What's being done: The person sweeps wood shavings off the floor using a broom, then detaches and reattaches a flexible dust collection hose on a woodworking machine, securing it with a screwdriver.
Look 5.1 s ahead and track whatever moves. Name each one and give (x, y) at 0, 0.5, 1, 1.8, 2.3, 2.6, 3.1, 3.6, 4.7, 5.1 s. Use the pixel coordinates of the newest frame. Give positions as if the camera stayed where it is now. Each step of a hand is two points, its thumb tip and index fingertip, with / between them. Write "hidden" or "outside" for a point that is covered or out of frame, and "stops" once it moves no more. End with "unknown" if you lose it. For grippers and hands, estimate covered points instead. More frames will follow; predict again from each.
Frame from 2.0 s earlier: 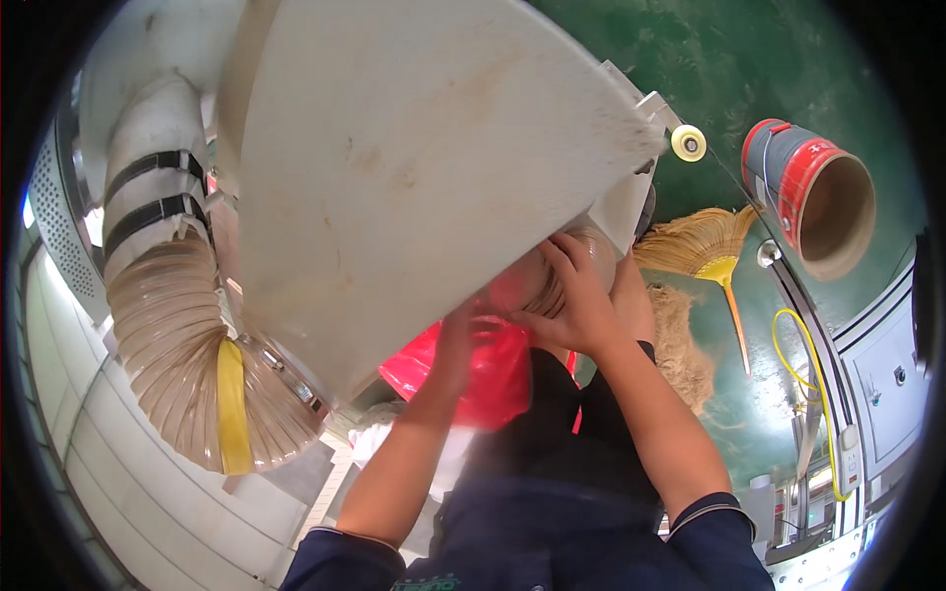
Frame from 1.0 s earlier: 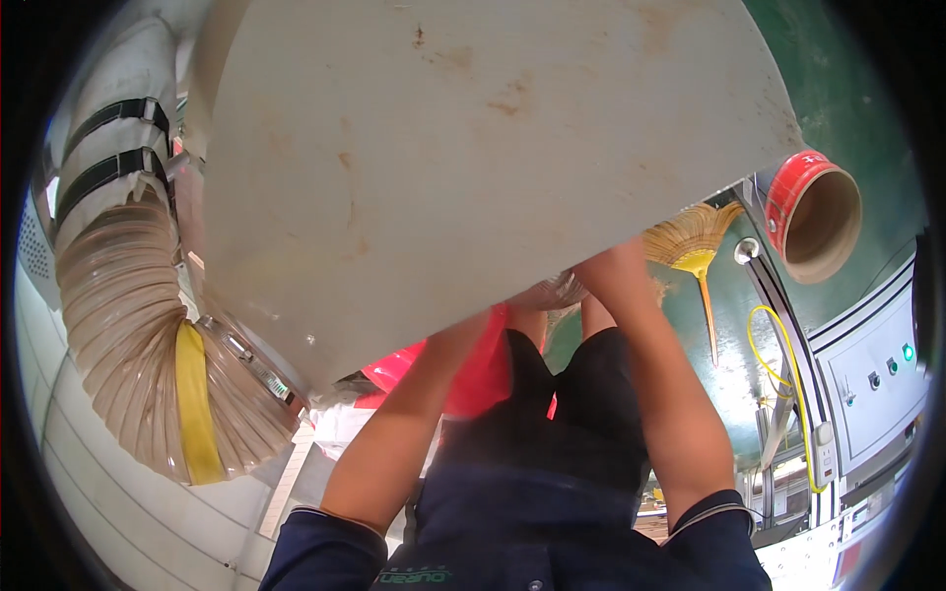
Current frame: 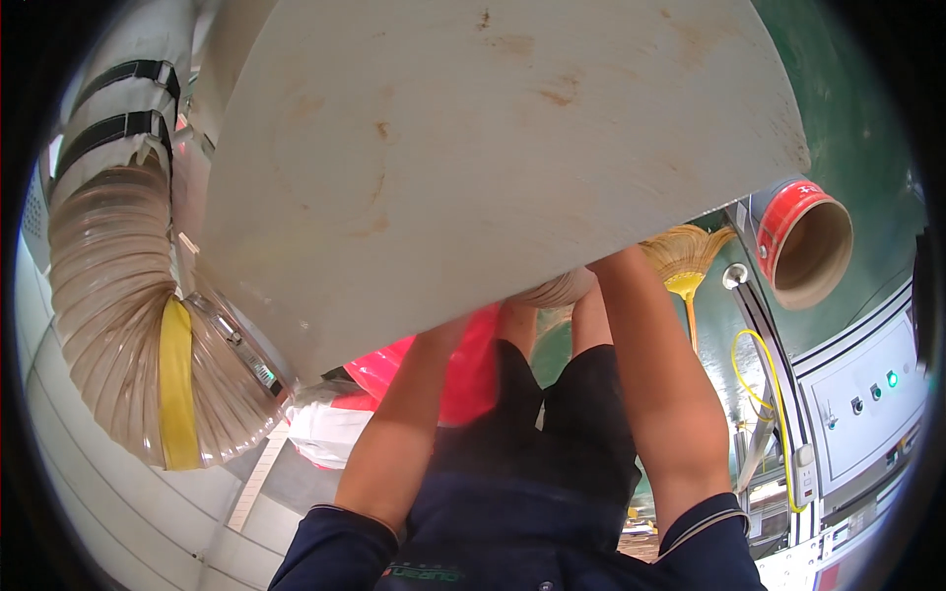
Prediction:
short clear ribbed dust hose: (556, 290) hidden hidden hidden hidden (547, 306) hidden hidden (547, 296) (536, 287)
left hand: (487, 280)/(462, 234) (487, 282)/(471, 257) (467, 266)/(456, 243) (460, 255)/(452, 234) (457, 254)/(451, 234) (454, 253)/(449, 234) (455, 263)/(451, 245) (468, 254)/(465, 237) (476, 256)/(478, 236) (328, 496)/(266, 341)
right hand: (531, 170)/(527, 144) (557, 202)/(557, 167) (556, 213)/(556, 180) (543, 226)/(541, 198) (544, 230)/(541, 205) (538, 234)/(536, 207) (543, 233)/(542, 209) (544, 239)/(549, 207) (522, 256)/(525, 207) (505, 263)/(531, 196)

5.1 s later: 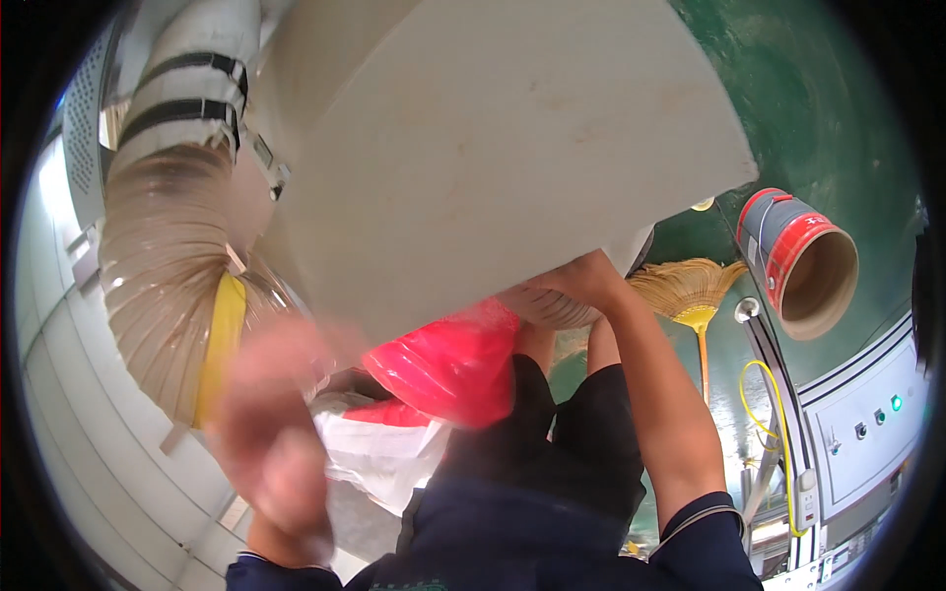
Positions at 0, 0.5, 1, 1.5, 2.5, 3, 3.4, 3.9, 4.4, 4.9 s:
short clear ribbed dust hose: (553, 307) (550, 311) (544, 295) (565, 275) (565, 275) (606, 273) (611, 277) (617, 281) (626, 269) hidden
left hand: (370, 438)/(341, 297) (416, 207)/(317, 119) (400, 188)/(323, 113) (358, 179)/(318, 113) (359, 193)/(306, 126) (362, 200)/(310, 131) (367, 204)/(309, 123) (361, 204)/(301, 125) (360, 206)/(310, 129) (362, 206)/(315, 130)
right hand: (526, 281)/(552, 223) (510, 272)/(541, 223) (511, 261)/(528, 203) (531, 290)/(509, 265) (525, 312)/(562, 276) (509, 288)/(544, 217) (522, 280)/(560, 211) (506, 292)/(552, 237) (524, 284)/(564, 227) (516, 278)/(557, 227)

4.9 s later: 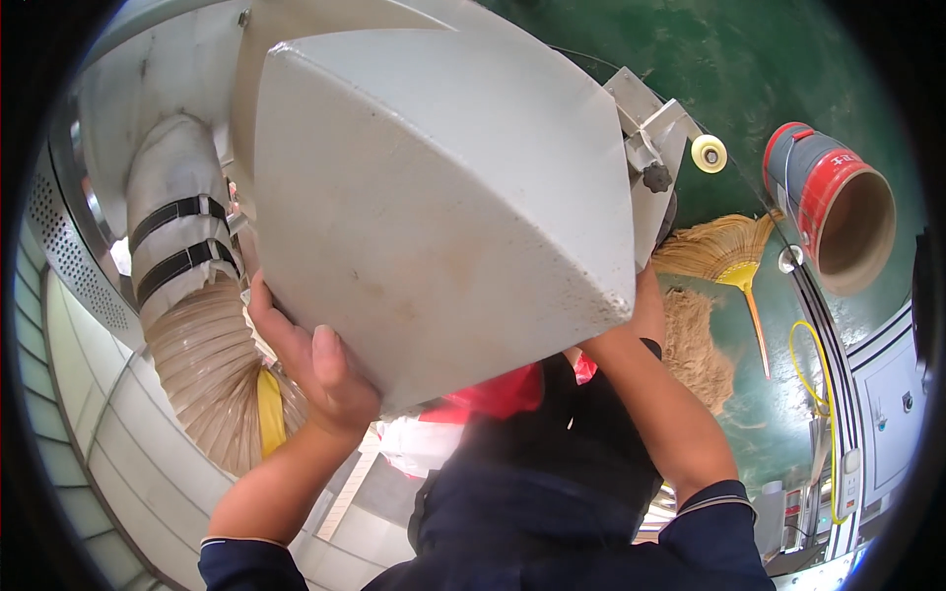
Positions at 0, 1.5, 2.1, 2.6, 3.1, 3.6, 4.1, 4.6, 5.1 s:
short clear ribbed dust hose: hidden (609, 286) (608, 313) (576, 339) (557, 273) (566, 286) (567, 287) (542, 266) (549, 370)
left hand: (322, 333)/(274, 261) (330, 327)/(277, 265) (330, 308)/(274, 257) (493, 420)/(489, 381) (516, 255)/(524, 241) (509, 264)/(520, 239) (519, 306)/(501, 253) (483, 254)/(493, 239) (546, 256)/(501, 226)
right hand: (513, 306)/(549, 242) (491, 296)/(528, 240) (488, 299)/(542, 211) (658, 331)/(680, 313) (700, 422)/(710, 414) (761, 428)/(767, 422) unknown

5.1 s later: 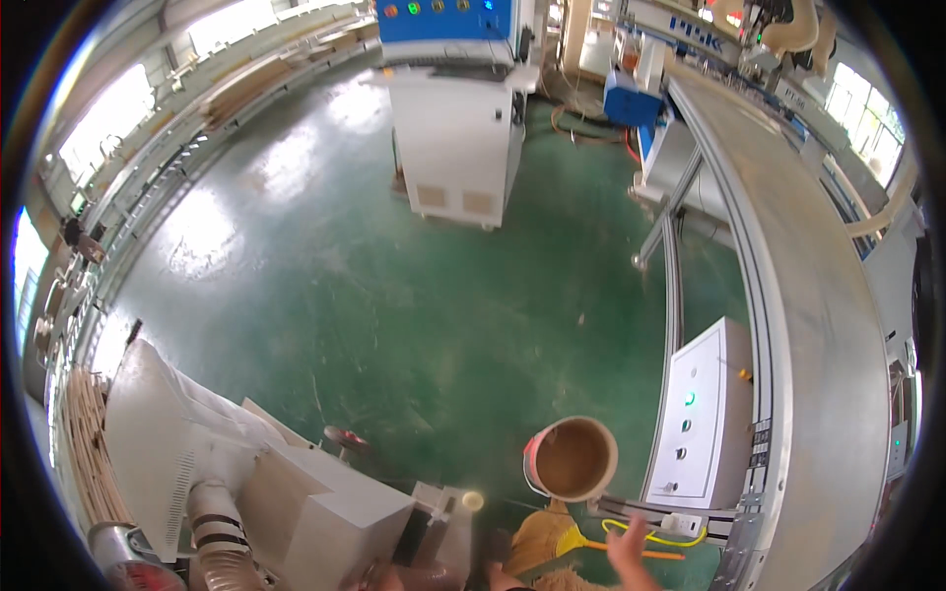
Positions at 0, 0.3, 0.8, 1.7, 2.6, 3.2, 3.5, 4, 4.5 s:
left hand: (390, 562)/(373, 559) (434, 568)/(434, 567) outside outside outside (792, 586)/(787, 585) (802, 580)/(798, 581) unknown
right hand: (611, 536)/(631, 515) (569, 579)/(574, 574) outside unknown

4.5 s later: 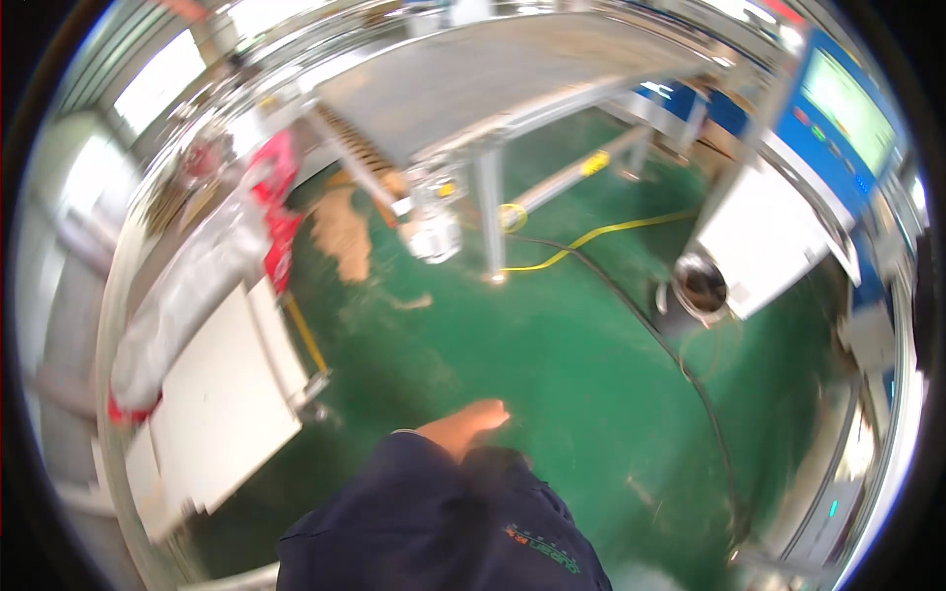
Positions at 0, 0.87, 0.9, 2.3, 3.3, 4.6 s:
left hand: (505, 418)/(496, 421) (346, 361)/(349, 366) (339, 361)/(342, 365) (269, 274)/(271, 282) (241, 211)/(244, 216) (285, 142)/(286, 139)
right hand: (638, 567)/(637, 565) (451, 303)/(453, 295) (438, 289)/(439, 280) (329, 123)/(334, 116) (309, 101)/(307, 108) (293, 151)/(304, 151)

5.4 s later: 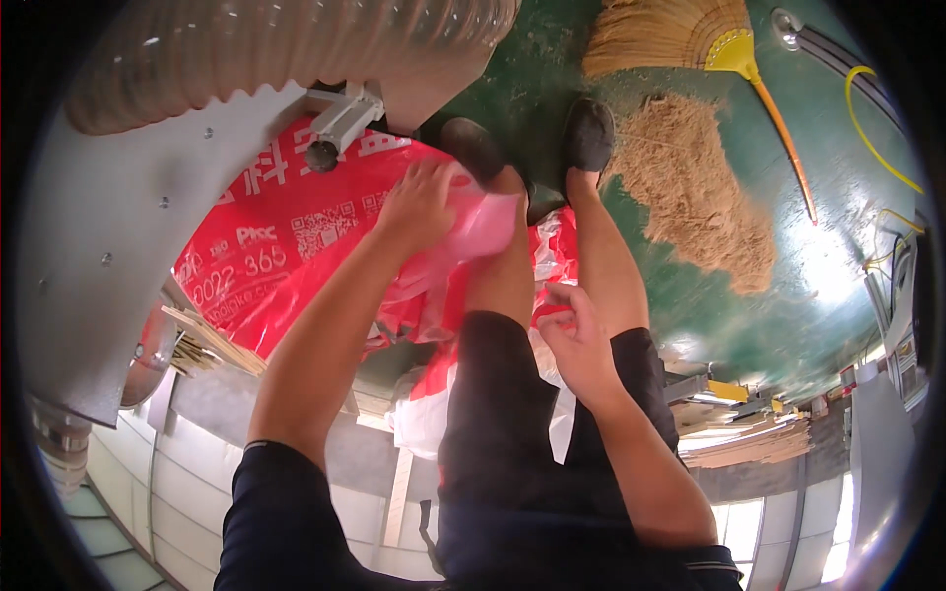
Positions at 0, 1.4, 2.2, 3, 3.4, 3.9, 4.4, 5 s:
short clear ribbed dust hose: (296, 44) (296, 44) (296, 44) (296, 44) (324, 1) (356, 7) (348, 14) (338, 24)
screwdriver with green and yellow handle: hidden hidden (530, 161) outside hidden hidden hidden hidden
left hand: (447, 202)/(450, 171) (448, 154)/(418, 144) (528, 198)/(508, 193) (407, 367)/(369, 238) (93, 107)/(198, 77) unknown
right hand: (544, 323)/(553, 289) (524, 295)/(522, 280) (544, 284)/(542, 274) (499, 399)/(593, 294) unknown

